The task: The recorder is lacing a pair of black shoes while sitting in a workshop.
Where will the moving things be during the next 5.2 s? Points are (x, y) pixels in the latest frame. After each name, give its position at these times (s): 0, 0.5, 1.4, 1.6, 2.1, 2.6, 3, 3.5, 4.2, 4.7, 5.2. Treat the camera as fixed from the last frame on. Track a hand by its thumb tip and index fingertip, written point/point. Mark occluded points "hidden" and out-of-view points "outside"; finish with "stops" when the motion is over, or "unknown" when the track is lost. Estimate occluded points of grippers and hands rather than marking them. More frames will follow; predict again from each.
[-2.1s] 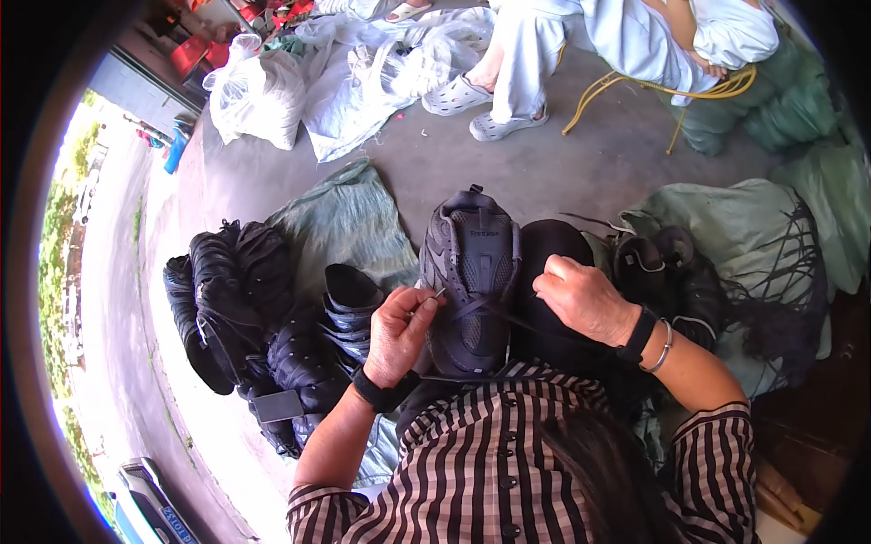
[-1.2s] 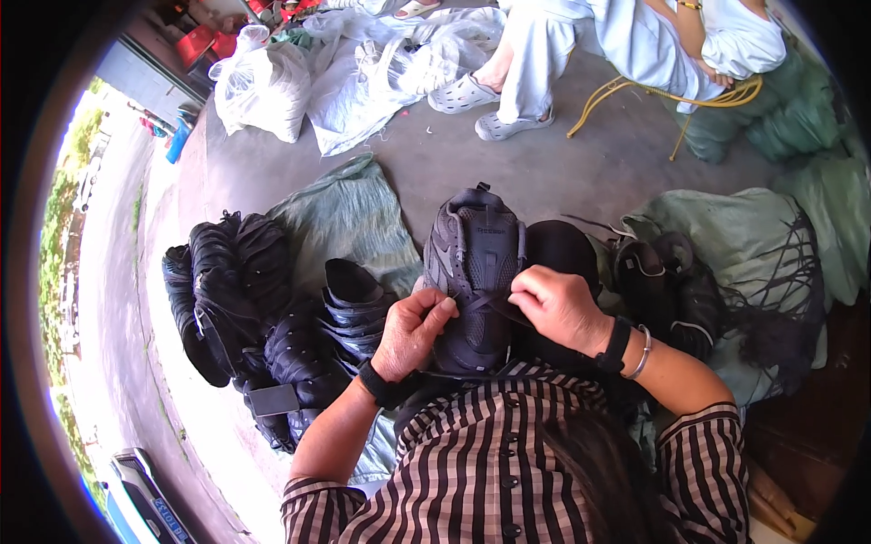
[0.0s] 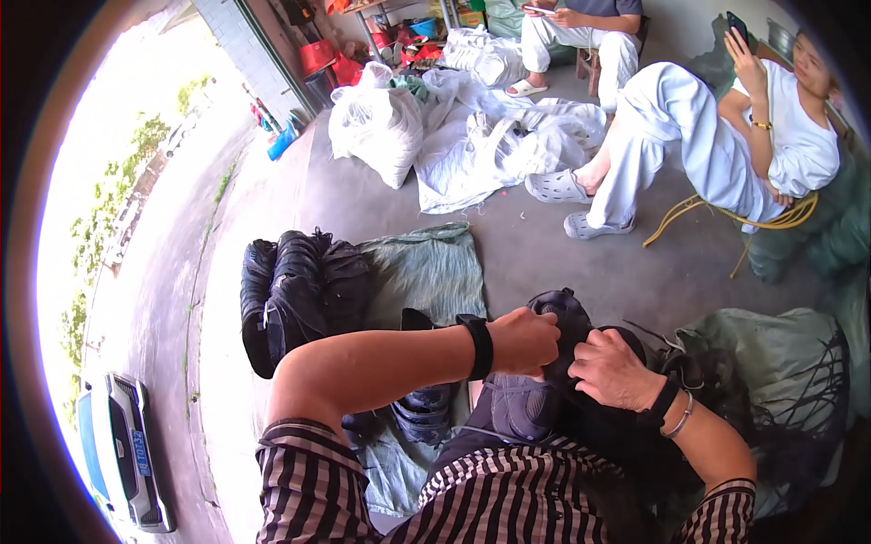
black shoelace: (521, 385) (528, 383) (539, 366) (572, 365) (540, 361) (539, 368) (562, 374) (557, 366) (555, 366) (554, 365) (546, 360)
left hand: (534, 367)/(534, 359) (568, 349)/(560, 351) (565, 329)/(575, 331) (572, 352)/(585, 337) (450, 253)/(465, 266) (375, 281)/(384, 278) (546, 388)/(545, 375) (521, 352)/(523, 348) (525, 367)/(525, 355) (530, 346)/(529, 338) (522, 364)/(515, 353)
right hand: (581, 389)/(582, 376) (572, 376)/(575, 371) (557, 347)/(550, 364) (666, 334)/(644, 370) (764, 309)/(747, 326) (747, 332)/(740, 335) (596, 358)/(592, 367) (625, 345)/(617, 359) (635, 353)/(630, 359) (634, 354)/(628, 362) (690, 330)/(680, 337)

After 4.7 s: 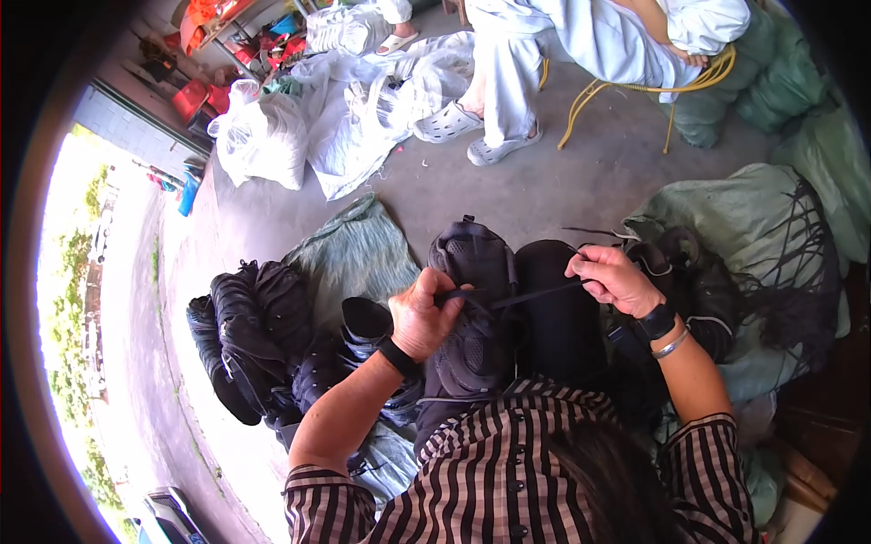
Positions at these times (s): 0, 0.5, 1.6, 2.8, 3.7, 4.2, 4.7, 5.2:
black shoelace: (489, 306) (479, 303) (476, 308) (483, 295) (479, 304) (467, 302) (471, 304) (476, 312)
left hand: (456, 295)/(449, 288) (454, 317)/(441, 309) (344, 245)/(348, 253) (464, 333)/(468, 323) (433, 304)/(423, 297) (413, 275)/(414, 263) (400, 277)/(407, 258) (395, 310)/(399, 320)
right hand: (573, 264)/(570, 274) (632, 218)/(624, 229) (528, 330)/(536, 314) (502, 275)/(492, 268) (546, 283)/(545, 285) (506, 324)/(506, 314) (527, 274)/(536, 276) (617, 288)/(612, 292)

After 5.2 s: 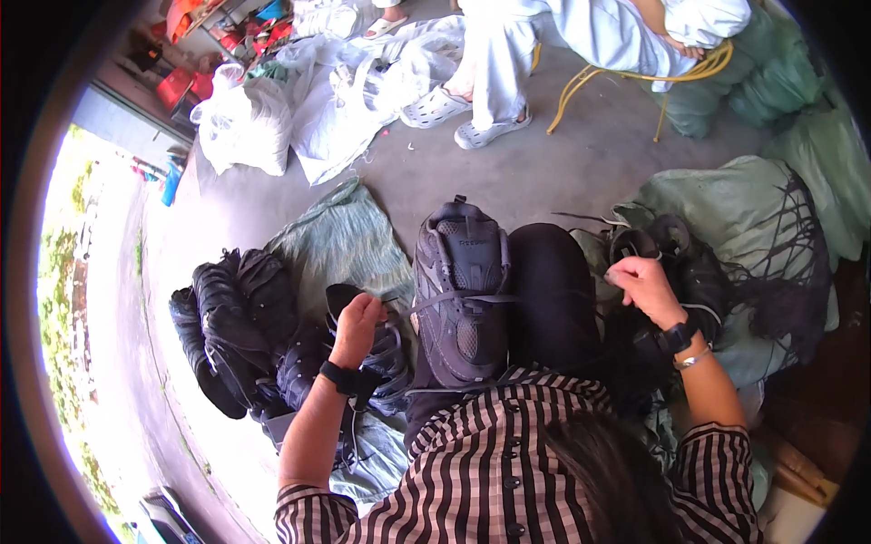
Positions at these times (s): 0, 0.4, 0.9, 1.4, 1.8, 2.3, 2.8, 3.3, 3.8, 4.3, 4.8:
black shoelace: (464, 298) (473, 299) (470, 300) (472, 300) (470, 298) (472, 304) (481, 305) (480, 320) (459, 321) (486, 300) (469, 289)
left hand: (380, 296)/(384, 307) (426, 291)/(431, 295) (434, 299)/(437, 311) (433, 300)/(436, 314) (435, 297)/(438, 311) (438, 292)/(438, 304) (439, 288)/(438, 273) (445, 315)/(443, 295) (468, 293)/(456, 291) (469, 268)/(473, 280) (446, 258)/(456, 273)
right hand: (608, 274)/(602, 278) (520, 289)/(525, 287) (518, 289)/(524, 290) (515, 289)/(524, 289) (509, 291)/(518, 288) (507, 293)/(518, 294) (516, 289)/(515, 281) (515, 300)/(519, 297) (507, 292)/(508, 289) (508, 230)/(509, 240) (475, 265)/(469, 253)

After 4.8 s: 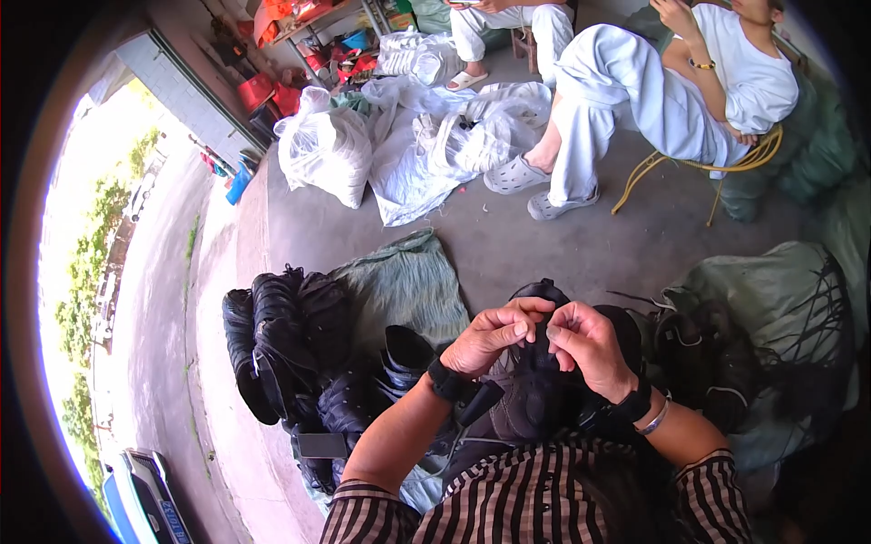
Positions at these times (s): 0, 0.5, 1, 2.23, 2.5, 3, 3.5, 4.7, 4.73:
black mesh sneaker: (532, 362) (530, 363) (534, 361) (496, 356) (501, 359) (510, 368) (503, 367) (507, 378) (518, 370)
black shoelace: (540, 358) (545, 385) (567, 391) (577, 400) (574, 403) (558, 391) (554, 391) (537, 384) (555, 376)
left hand: (526, 328)/(531, 342) (535, 334)/(551, 336) (556, 373)/(561, 354) (427, 518)/(464, 540) (400, 499)/(419, 526) (380, 407)/(379, 440) (357, 398)/(360, 424) (507, 342)/(526, 316) (537, 362)/(557, 335)
right hand: (548, 338)/(544, 326) (583, 405)/(582, 423) (595, 455)/(587, 432) (607, 423)/(609, 413) (608, 424)/(610, 416) (609, 420)/(612, 416) (609, 420)/(611, 416) (586, 456)/(589, 421) (583, 455)/(583, 419)

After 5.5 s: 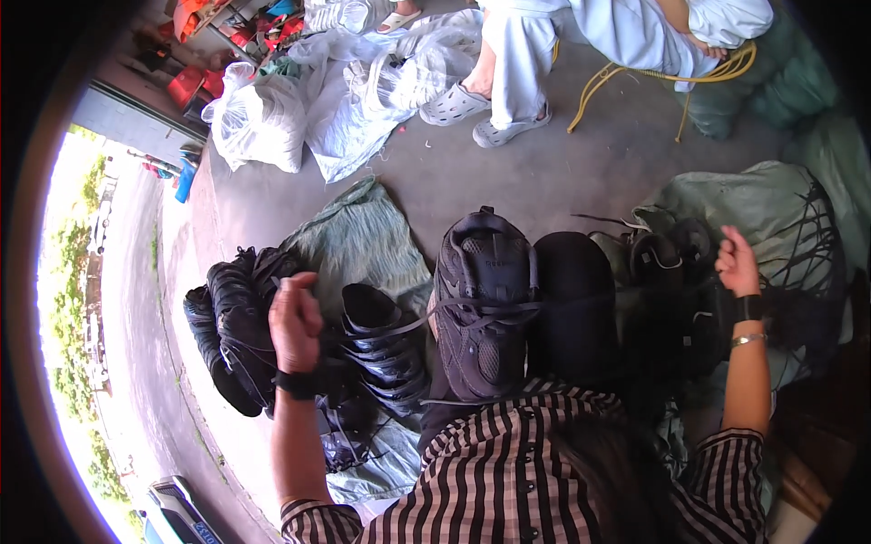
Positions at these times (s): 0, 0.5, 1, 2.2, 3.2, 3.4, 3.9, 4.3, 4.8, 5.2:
black shoelace: (482, 314) (500, 325) (497, 308) (480, 298) (486, 308) (493, 308) (494, 312) (495, 309) (499, 309) (489, 318)
left hand: (296, 286)/(317, 282) (474, 323)/(473, 309) (472, 311)/(461, 300) (345, 231)/(348, 232) (397, 277)/(407, 286) (409, 275)/(420, 268) (447, 308)/(453, 316) (453, 303)/(457, 316) (466, 295)/(463, 302) (464, 299)/(472, 280)
right hand: (730, 229)/(729, 233) (537, 335)/(535, 322) (542, 292)/(546, 288) (540, 325)/(536, 316) (589, 269)/(580, 263) (545, 298)/(551, 296) (542, 296)/(550, 299) (536, 297)/(543, 297) (546, 304)/(547, 301) (540, 300)/(544, 299)

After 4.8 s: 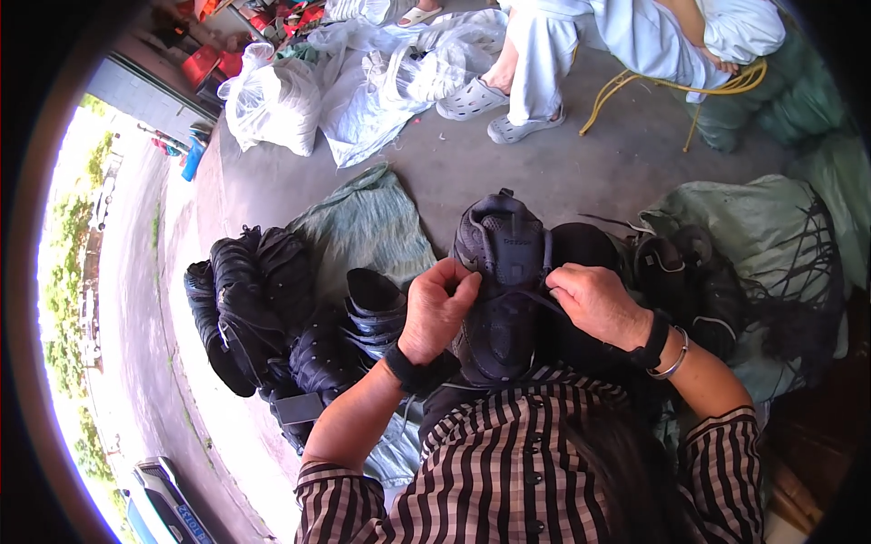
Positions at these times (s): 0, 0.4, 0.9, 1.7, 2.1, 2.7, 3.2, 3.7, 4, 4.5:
black shoelace: (510, 292) (502, 299) (504, 300) (496, 301) (527, 287) (537, 287) (535, 288) (542, 288) (557, 271) (543, 287)
left hand: (480, 276)/(476, 283) (478, 279)/(488, 260) (493, 286)/(478, 279) (498, 262)/(498, 257) (484, 268)/(484, 262) (487, 267)/(483, 265) (492, 272)/(495, 266) (503, 279)/(516, 270) (519, 281)/(524, 274) (527, 288)/(528, 281)
right hand: (556, 290)/(557, 288) (552, 285)/(555, 283) (552, 292)/(556, 289) (540, 280)/(540, 276) (597, 184)/(588, 195) (589, 241)/(581, 240) (591, 249)/(580, 246) (582, 238)/(574, 235) (568, 238)/(560, 235) (537, 252)/(535, 255)

